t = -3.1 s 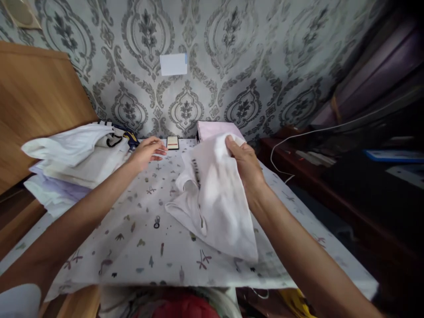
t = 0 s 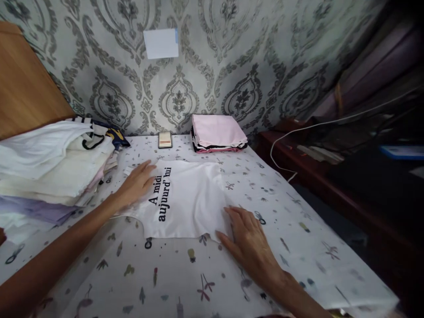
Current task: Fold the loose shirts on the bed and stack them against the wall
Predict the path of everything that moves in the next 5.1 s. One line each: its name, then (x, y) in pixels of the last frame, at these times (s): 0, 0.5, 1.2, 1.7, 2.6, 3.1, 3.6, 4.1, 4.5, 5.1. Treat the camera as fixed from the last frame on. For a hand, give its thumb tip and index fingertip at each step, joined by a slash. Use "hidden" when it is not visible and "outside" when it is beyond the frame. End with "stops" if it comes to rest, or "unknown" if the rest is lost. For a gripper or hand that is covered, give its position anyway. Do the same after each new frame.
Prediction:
white tank top with black lettering: (182, 200) (185, 199) (196, 206) (205, 208) (195, 198) (200, 198) (204, 197) (206, 202) stops
left hand: (155, 179)/(157, 171) (148, 233)/(151, 240) (220, 158)/(223, 159) (225, 179)/(225, 167) (139, 165)/(137, 166) (140, 163)/(135, 163) (201, 154)/(198, 153) (196, 171)/(199, 170) (204, 195)/(200, 179) (199, 199)/(195, 181)
right hand: (220, 229)/(222, 214) (238, 224)/(251, 237) (253, 226)/(253, 235) (238, 189)/(231, 181) (156, 212)/(154, 207) (141, 210)/(138, 208) (210, 211)/(210, 210) (221, 199)/(218, 194) (204, 174)/(201, 169) (203, 182)/(202, 172)

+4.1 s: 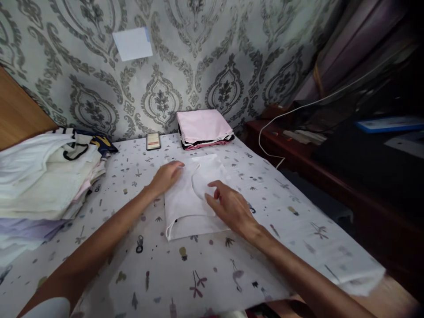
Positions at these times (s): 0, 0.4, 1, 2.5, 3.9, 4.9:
white tank top with black lettering: (193, 199) (196, 198) (192, 199) (193, 191) (198, 199) (207, 196)
left hand: (181, 169)/(185, 168) (192, 191)/(189, 176) (188, 197)/(183, 179) (189, 220)/(191, 203) (164, 235)/(181, 231) (211, 156)/(216, 157)
right hand: (206, 194)/(205, 189) (191, 171)/(189, 167) (190, 179)/(190, 169) (194, 197)/(189, 185) (254, 224)/(235, 217) (235, 202)/(233, 201)

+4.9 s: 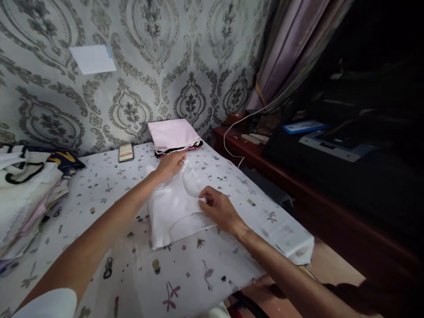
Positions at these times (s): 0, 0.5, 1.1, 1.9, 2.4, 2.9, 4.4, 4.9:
white tank top with black lettering: (178, 201) (179, 198) (173, 200) (176, 199) (172, 204) (174, 190) (170, 190) (165, 184)
left hand: (180, 163)/(185, 162) (180, 185)/(183, 177) (171, 194)/(172, 182) (153, 240)/(164, 239) (133, 229)/(136, 238) (151, 178)/(148, 181) (147, 181)/(144, 180) (149, 181)/(154, 176)
right hand: (201, 203)/(199, 202) (169, 229)/(161, 217) (178, 223)/(172, 208) (213, 214)/(199, 211) (209, 212)/(205, 217) (186, 171)/(191, 172) (158, 182)/(156, 169) (146, 170)/(151, 167)

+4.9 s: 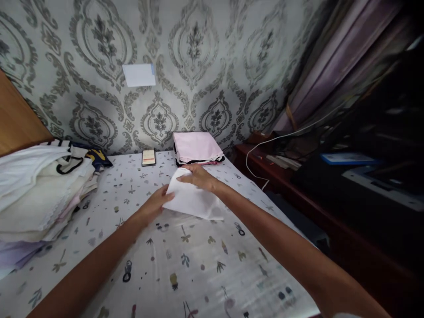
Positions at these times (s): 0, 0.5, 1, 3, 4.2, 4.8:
white tank top with black lettering: (191, 196) (189, 194) (186, 212) hidden (191, 140) (191, 140)
plain white T-shirt: (25, 170) (25, 170) (25, 170) (25, 170) (128, 244) (119, 265)
left hand: (176, 192)/(178, 186) (177, 202)/(178, 195) (171, 214)/(170, 206) (185, 162)/(185, 153) (143, 263)/(146, 245) (121, 251)/(125, 226)
right hand: (176, 180)/(179, 177) (208, 178)/(211, 172) (201, 196)/(202, 196) unknown

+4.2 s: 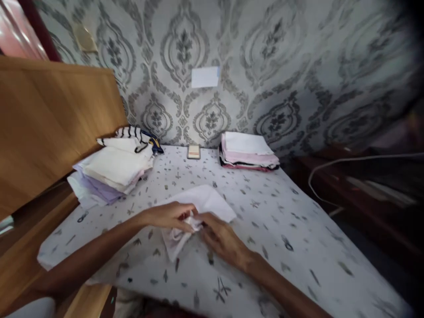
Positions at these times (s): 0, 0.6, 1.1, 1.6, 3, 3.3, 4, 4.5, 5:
plain white T-shirt: (195, 212) (186, 224) (256, 243) hidden (207, 228) (214, 227) (224, 195) (211, 189) (214, 195)
left hand: (195, 233)/(196, 222) (173, 220)/(176, 203) (166, 209)/(162, 205) (144, 175)/(146, 173) (162, 184)/(166, 184) (184, 195)/(186, 188) (185, 188)/(181, 190) (180, 156)/(173, 158) (182, 172)/(179, 171)
right hand: (203, 229)/(191, 220) (205, 204)/(198, 210) unknown

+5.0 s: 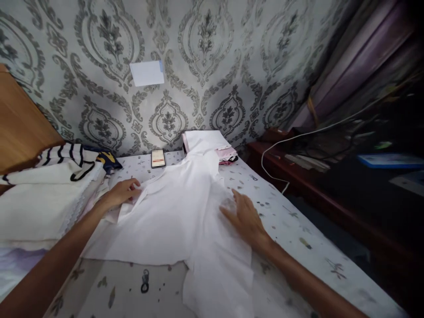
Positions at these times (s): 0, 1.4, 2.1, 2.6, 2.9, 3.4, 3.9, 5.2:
plain white T-shirt: (179, 216) (179, 220) (171, 244) (172, 239) (180, 248) (197, 242) (202, 237) (187, 239)
left hand: (142, 190)/(139, 188) (114, 228)/(103, 226) (85, 270)/(87, 237) (87, 276)/(91, 268) (185, 206)/(187, 204) (222, 179)/(226, 179) (236, 184)/(241, 179) (243, 254)/(250, 237)
right hand: (221, 204)/(229, 189) (263, 300)/(267, 267) outside (286, 302)/(280, 301) (257, 249)/(256, 244) (274, 240)/(276, 249) (298, 252)/(296, 236) outside

